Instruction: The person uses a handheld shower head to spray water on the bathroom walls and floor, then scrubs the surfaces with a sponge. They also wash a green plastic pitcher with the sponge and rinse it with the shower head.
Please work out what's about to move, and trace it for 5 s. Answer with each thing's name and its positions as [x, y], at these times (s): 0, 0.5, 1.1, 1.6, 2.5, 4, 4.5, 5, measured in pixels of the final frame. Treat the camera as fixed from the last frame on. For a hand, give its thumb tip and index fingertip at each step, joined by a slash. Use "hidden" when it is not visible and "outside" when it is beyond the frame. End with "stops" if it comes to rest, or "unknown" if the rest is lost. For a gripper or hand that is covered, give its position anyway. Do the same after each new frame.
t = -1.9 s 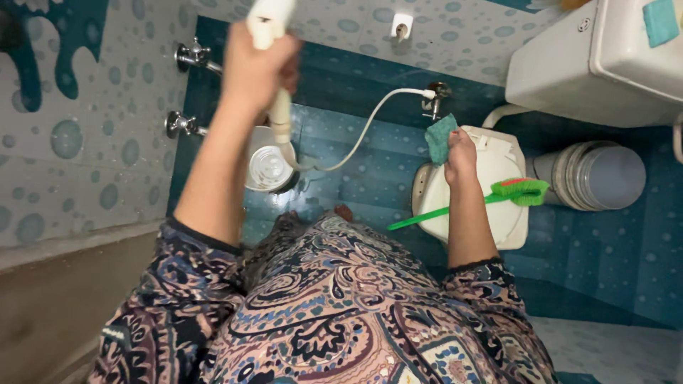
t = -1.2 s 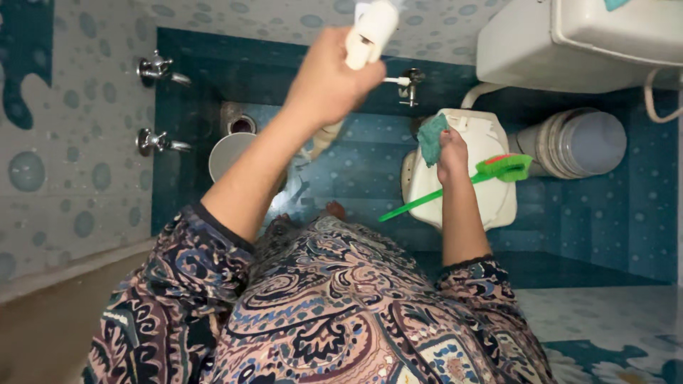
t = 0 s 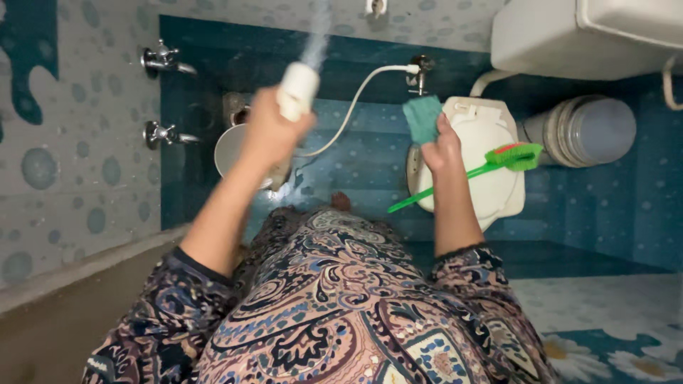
white handheld shower head with hose: [297, 91] [350, 142] [346, 132] [326, 122] [307, 105] [325, 116] [327, 114] [306, 113]
green scouring sponge: [422, 118] [381, 67] [354, 45] [342, 45] [308, 60] [334, 77] [342, 73] [321, 68]
left hand: [311, 113]/[300, 108] [356, 162]/[349, 160] [351, 150]/[345, 144] [332, 138]/[328, 134] [316, 116]/[312, 115] [330, 128]/[325, 125] [333, 123]/[330, 122] [312, 124]/[309, 124]
right hand: [442, 114]/[430, 104] [395, 69]/[388, 62] [373, 50]/[371, 46] [343, 59]/[348, 28] [313, 21]/[311, 43] [335, 65]/[331, 62] [347, 54]/[342, 67] [329, 62]/[319, 52]

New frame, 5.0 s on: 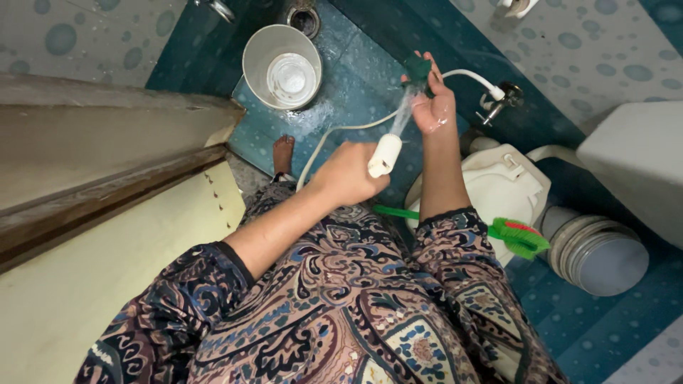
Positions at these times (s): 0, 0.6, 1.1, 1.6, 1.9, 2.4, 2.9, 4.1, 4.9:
white handheld shower head with hose: [384, 156] [394, 161] [396, 171] [114, 104] [117, 123] [120, 148] [98, 51] [120, 57] outside
green scouring sponge: [417, 73] [414, 81] [431, 66] [439, 93] [434, 94] [429, 100] [352, 62] hidden outside
left hand: [384, 176]/[379, 165] [393, 181]/[389, 170] [395, 190]/[392, 179] [152, 110]/[131, 112] [158, 127]/[159, 129] [158, 147]/[162, 152] [132, 66]/[135, 67] [158, 62]/[147, 65] outside/[133, 6]
right hand: [430, 75]/[428, 54] [424, 82]/[432, 57] [432, 70]/[442, 45] [447, 82]/[441, 79] [444, 80]/[438, 80] [445, 78]/[438, 80] [353, 53]/[360, 52] outside outside

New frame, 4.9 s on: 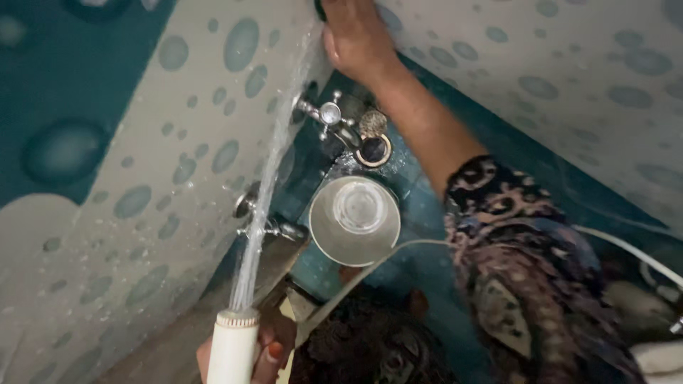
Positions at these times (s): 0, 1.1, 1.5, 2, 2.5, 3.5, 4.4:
white handheld shower head with hose: [234, 348] [236, 326] [248, 330] [245, 344] [261, 345] outside outside
green scouring sponge: [320, 10] hidden hidden [338, 147] [278, 189] [650, 293] outside
left hand: [280, 337]/[267, 338] [272, 321]/[270, 317] [283, 332]/[279, 326] [278, 341]/[277, 337] [285, 351]/[283, 343] outside outside
right hand: [331, 47]/[321, 10] [349, 118]/[341, 89] [342, 143]/[337, 105] [319, 165]/[322, 147] [271, 193]/[276, 181] outside outside

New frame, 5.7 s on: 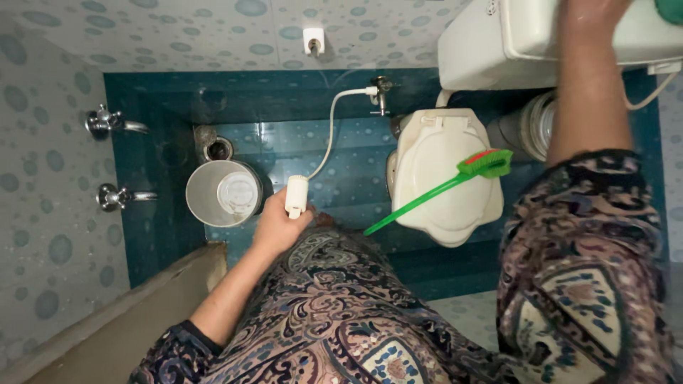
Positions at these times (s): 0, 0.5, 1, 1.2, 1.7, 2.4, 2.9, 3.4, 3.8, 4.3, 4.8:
white handheld shower head with hose: [296, 196] [296, 190] [179, 204] hidden [117, 147] [211, 60] [257, 45] stops
green scouring sponge: hidden hidden [537, 8] outside outside [561, 18] [502, 14] [470, 17] [471, 19] outside outside
green plastic pitcher: [670, 10] [670, 10] [670, 10] [670, 10] [670, 10] [670, 10] [670, 10] outside outside [450, 26] [250, 69]
left hand: [309, 212]/[304, 204] [305, 205]/[298, 201] [266, 170]/[255, 166] [150, 135]/[135, 132] [241, 96]/[228, 67] [244, 58]/[236, 38] [259, 65]/[211, 52] [677, 36]/outside outside [402, 136]/[423, 124] [191, 110]/[189, 101]

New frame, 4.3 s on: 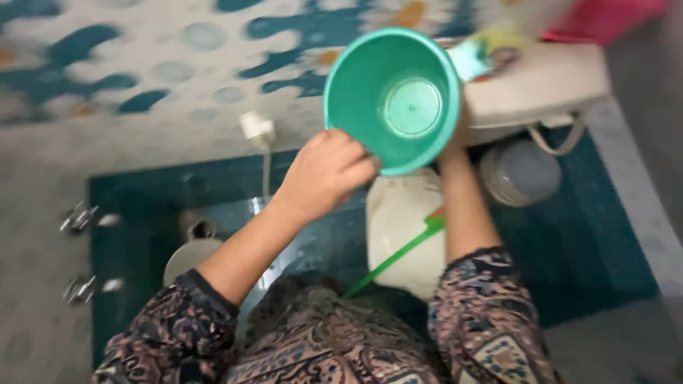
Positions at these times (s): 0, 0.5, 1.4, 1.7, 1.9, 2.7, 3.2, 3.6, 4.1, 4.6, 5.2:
green scouring sponge: [427, 73] [436, 48] hidden hidden hidden [207, 178] [206, 179] [205, 180] [204, 181] hidden hidden
green plastic pitcher: [393, 101] [248, 140] [241, 154] [235, 159] [231, 146] [204, 150] [184, 159] [193, 162] [211, 156] [205, 197] [209, 197]
left hand: [360, 176]/[372, 165] [204, 168]/[203, 162] [193, 187]/[202, 189] [198, 186]/[208, 198] [197, 173]/[208, 186] [134, 179]/[157, 182] [110, 191]/[140, 191] [155, 186]/[173, 198] [146, 184]/[172, 176] [137, 194]/[171, 200] [112, 183]/[153, 197]
right hand: [440, 98]/[436, 82] [441, 59]/[442, 32] [201, 182]/[196, 150] [253, 132]/[251, 125] [209, 159]/[208, 128] [204, 209]/[180, 184] [205, 130]/[198, 116] [192, 170]/[183, 142] [203, 205]/[183, 187] [157, 205]/[164, 186] [175, 152]/[185, 160]

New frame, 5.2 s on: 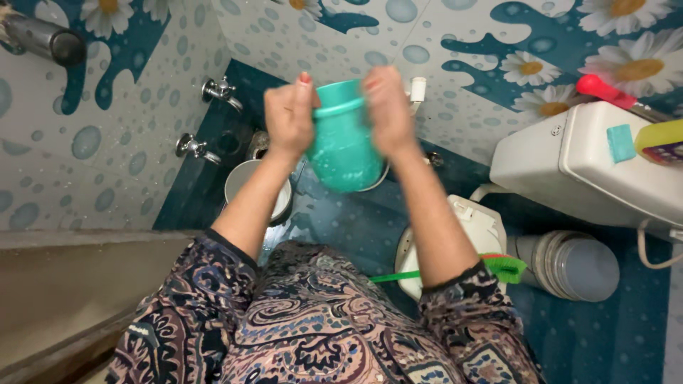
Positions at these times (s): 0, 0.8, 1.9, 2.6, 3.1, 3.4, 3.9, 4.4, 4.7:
green scouring sponge: hidden hidden [373, 98] [412, 79] [382, 94] [383, 95] [373, 107] [364, 118] [358, 125]
green plastic pitcher: [341, 135] [342, 130] [335, 129] [354, 109] [363, 112] [360, 110] [354, 94] [360, 108] [320, 98]
left hand: [306, 77]/[314, 109] [320, 63]/[322, 92] [298, 50]/[305, 89] [379, 135]/[345, 120] [361, 96]/[340, 108] [347, 98]/[337, 114] [327, 91]/[319, 115] [323, 107]/[329, 116] [352, 136]/[344, 113]
right hand: [374, 82]/[364, 93] [361, 80]/[359, 81] [366, 121]/[376, 89] [447, 37]/[414, 68] [384, 109]/[385, 78] [374, 99]/[376, 79] [341, 147]/[384, 70] [355, 138]/[390, 89] [368, 140]/[356, 91]

